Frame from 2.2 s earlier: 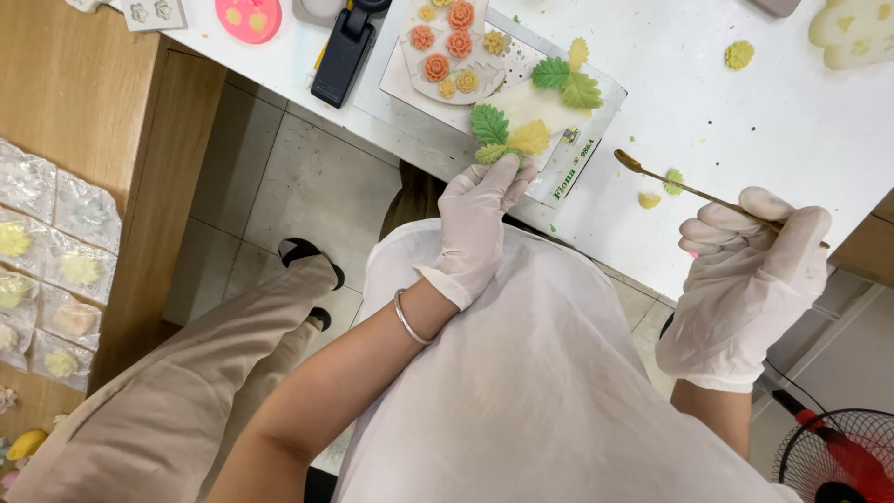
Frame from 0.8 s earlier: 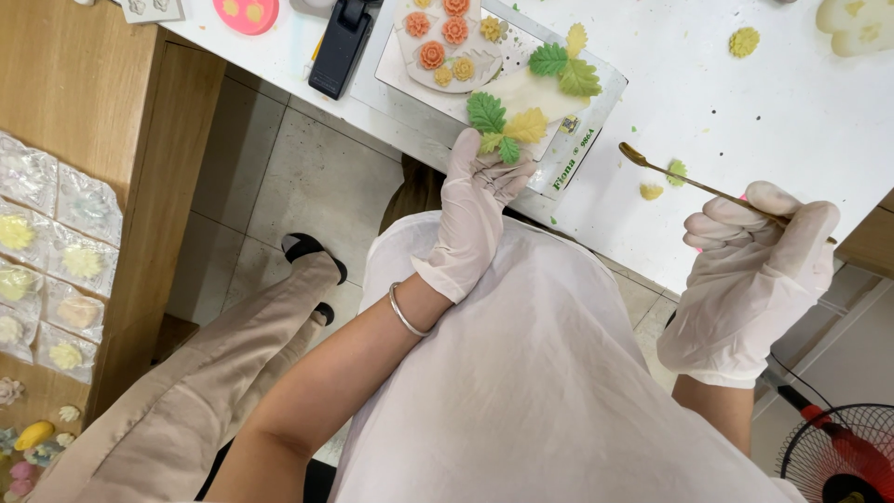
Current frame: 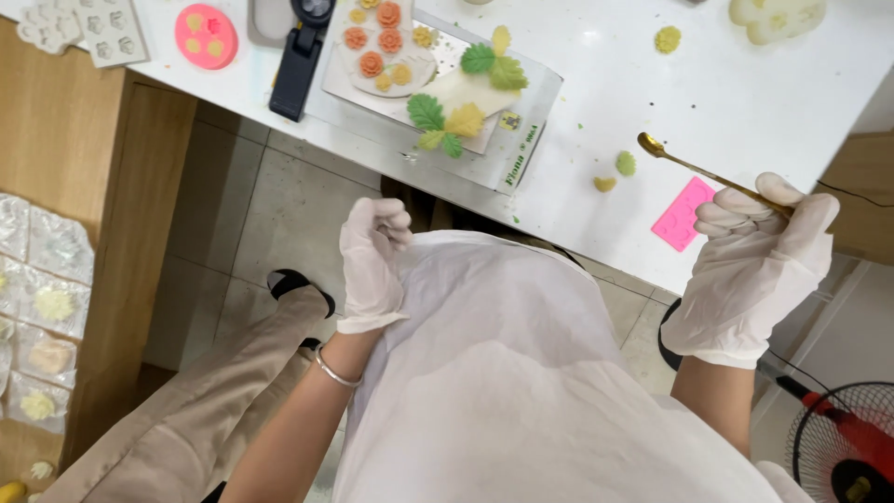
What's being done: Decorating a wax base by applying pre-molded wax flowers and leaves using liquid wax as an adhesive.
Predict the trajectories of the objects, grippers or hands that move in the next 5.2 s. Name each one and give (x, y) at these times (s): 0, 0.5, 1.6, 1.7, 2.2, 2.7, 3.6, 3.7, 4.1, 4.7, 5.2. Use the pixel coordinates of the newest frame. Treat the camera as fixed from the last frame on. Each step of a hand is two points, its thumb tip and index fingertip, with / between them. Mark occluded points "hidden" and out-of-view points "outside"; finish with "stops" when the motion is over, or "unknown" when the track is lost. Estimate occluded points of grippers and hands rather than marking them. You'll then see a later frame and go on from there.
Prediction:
long gold spoon: (729, 184) (787, 236) (689, 152) (685, 160) (639, 224) (643, 239) (644, 232) (644, 229) (649, 197) outside outside
small yellow wax leaf: (603, 183) (606, 181) outside outside (431, 43) (436, 54) (440, 52) (440, 51) (445, 60) stops
left hand: (364, 202)/(395, 209) (601, 195)/(595, 156) (341, 38)/(335, 27) (334, 1)/outside (417, 38)/(432, 38) (430, 40)/(433, 36) (431, 36)/(428, 21) (432, 37)/(429, 21) outside (146, 121)/(140, 111) (182, 84)/(184, 55)
right hand: (824, 213)/(754, 210) (891, 277)/(836, 254) (790, 174)/(723, 163) (775, 189)/(712, 168) (682, 269)/(637, 239) (692, 273)/(643, 244) (698, 272)/(647, 242) (700, 269)/(649, 237) (700, 230)/(646, 201) outside outside

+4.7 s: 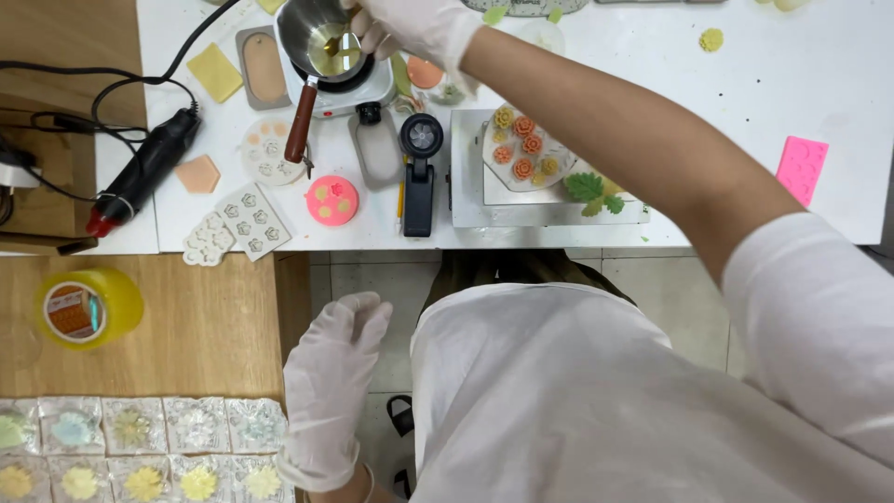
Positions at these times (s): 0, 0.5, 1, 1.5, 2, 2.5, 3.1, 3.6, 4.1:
long gold spoon: (352, 34) (345, 58) (314, 67) (314, 67) (314, 67) (314, 67) hidden hidden hidden
small yellow wax leaf: (578, 163) (578, 163) (574, 168) (571, 172) (577, 162) (733, 240) (620, 190) (583, 145) (573, 152)
light green wax leaf: (699, 166) (699, 166) (699, 166) (699, 166) (699, 166) (699, 166) (699, 143) (652, 151) (609, 158)
left hand: (385, 313)/(370, 305) (411, 276)/(398, 251) (562, 184)/(525, 164) (583, 184)/(554, 168) (579, 167)/(568, 168) (739, 250)/(714, 243) (616, 203)/(611, 191) (574, 145)/(571, 142) (567, 143)/(566, 146)
right hand: outside/(356, 15) (352, 28)/(358, 25) unknown

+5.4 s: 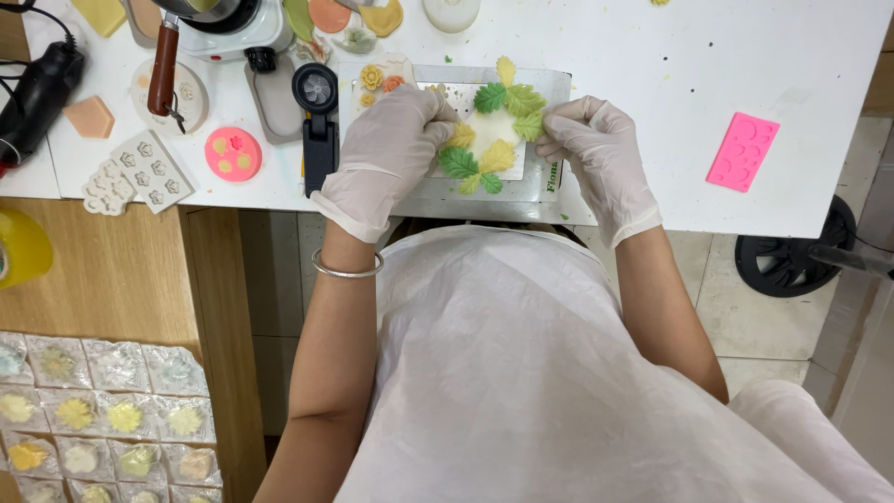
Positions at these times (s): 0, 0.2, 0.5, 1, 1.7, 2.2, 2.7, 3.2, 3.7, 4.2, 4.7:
left hand: (449, 127)/(447, 126) (451, 125)/(447, 126) (460, 132)/(450, 129) (452, 130)/(450, 116) (460, 116)/(447, 99) (467, 137)/(456, 114) (445, 165)/(431, 144) (444, 179)/(431, 163) (507, 192)/(495, 172) (516, 199)/(502, 178) (521, 209)/(505, 194)
right hand: (552, 115)/(553, 117) (551, 116)/(552, 117) (546, 120)/(550, 116) (548, 118)/(554, 117) (563, 121)/(566, 110) (558, 123)/(565, 112) (547, 140)/(555, 122) (541, 149)/(552, 133) (545, 155)/(558, 137) (535, 153)/(548, 141) (529, 155)/(541, 140)

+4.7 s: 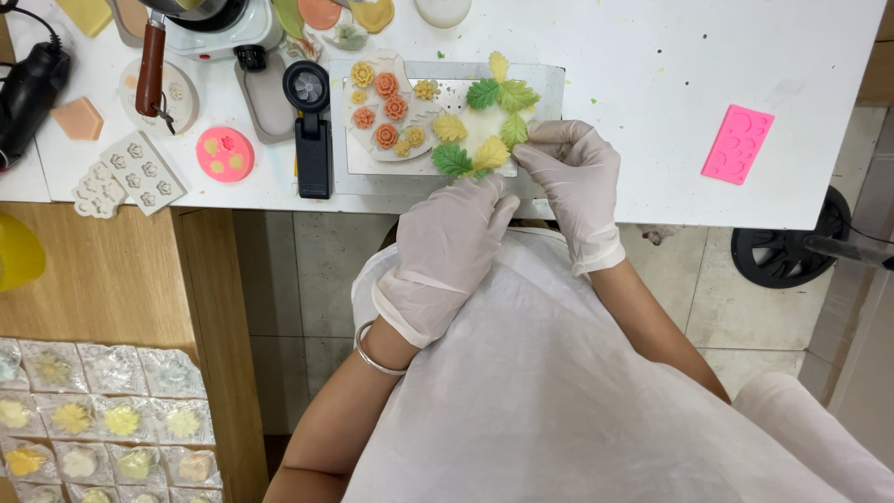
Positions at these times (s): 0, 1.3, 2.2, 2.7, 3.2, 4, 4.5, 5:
light green wax leaf: (513, 131) (509, 133) (510, 130) (508, 131) (510, 129) (508, 131) (423, 149) (253, 96)
left hand: (513, 203)/(497, 187) (510, 201)/(494, 179) (508, 210)/(492, 196) (495, 178)/(468, 160) (518, 157)/(493, 116) (516, 165)/(493, 112) (440, 168)/(423, 149) (144, 99)/(132, 95)
right hand: (521, 148)/(533, 133) (527, 138)/(533, 131) (520, 139)/(536, 128) (519, 138)/(534, 129) (522, 137)/(535, 124) (520, 133)/(535, 121) (448, 164)/(462, 147) outside

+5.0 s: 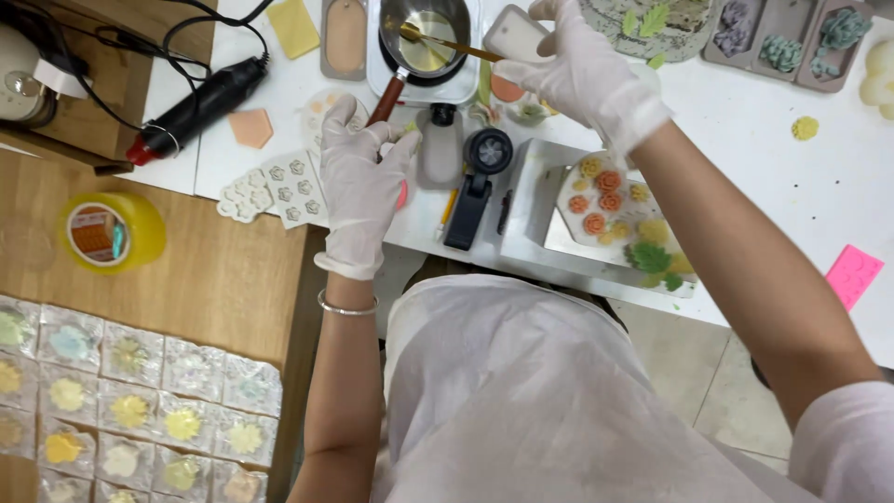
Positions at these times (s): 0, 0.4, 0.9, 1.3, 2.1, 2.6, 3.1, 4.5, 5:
long gold spoon: (454, 46) (431, 7) outside (482, 18) (664, 93) (795, 146) (893, 182) outside (890, 218)
light green wax leaf: (508, 160) (400, 104) (395, 103) (391, 103) (387, 101) (687, 207) (712, 232) stops
left hand: (416, 140)/(402, 133) (405, 115)/(395, 117) (400, 113)/(390, 107) (400, 114)/(389, 109) (392, 114)/(387, 110) (681, 215)/(669, 211) (716, 226)/(693, 224) (716, 221)/(691, 211) (715, 221)/(690, 210)
right hand: (505, 71)/(538, 17) outside/(472, 2) outside outside/(513, 5) (709, 72)/(696, 108) outside outside outside outside

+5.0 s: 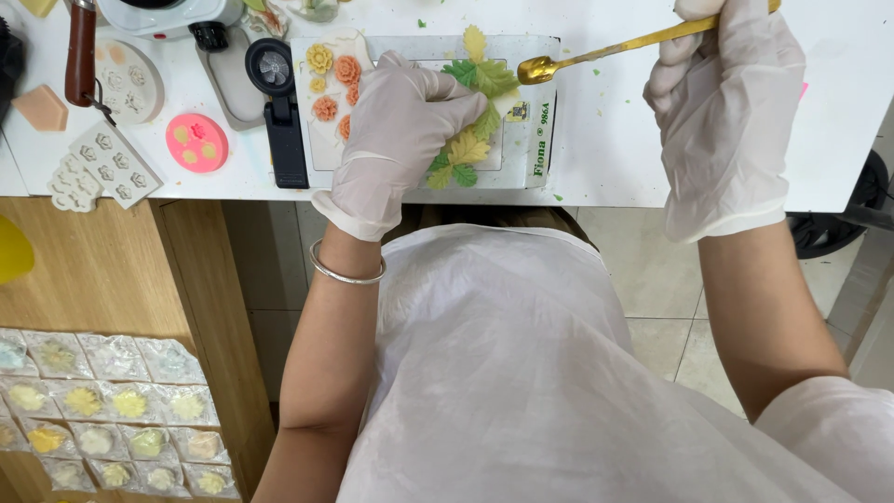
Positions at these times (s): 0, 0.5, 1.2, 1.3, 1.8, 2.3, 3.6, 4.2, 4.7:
long gold spoon: (647, 41) (613, 75) (620, 76) (619, 79) (655, 71) (689, 65) (665, 140) (680, 135) (686, 148)
left hand: (481, 106)/(463, 99) (480, 107)/(454, 128) (486, 107)/(475, 119) (487, 106)/(477, 119) (485, 108)/(469, 113) (485, 110)/(469, 104) (488, 113)/(472, 106) (487, 111)/(472, 109) (483, 118)/(467, 117)
right hand: outside/(699, 43) (708, 49)/(650, 67) (716, 58)/(654, 72) (707, 71)/(653, 76) (751, 76)/(685, 83) (788, 85)/(716, 89) (765, 145)/(705, 148) (779, 145)/(720, 140) (790, 144)/(732, 136)

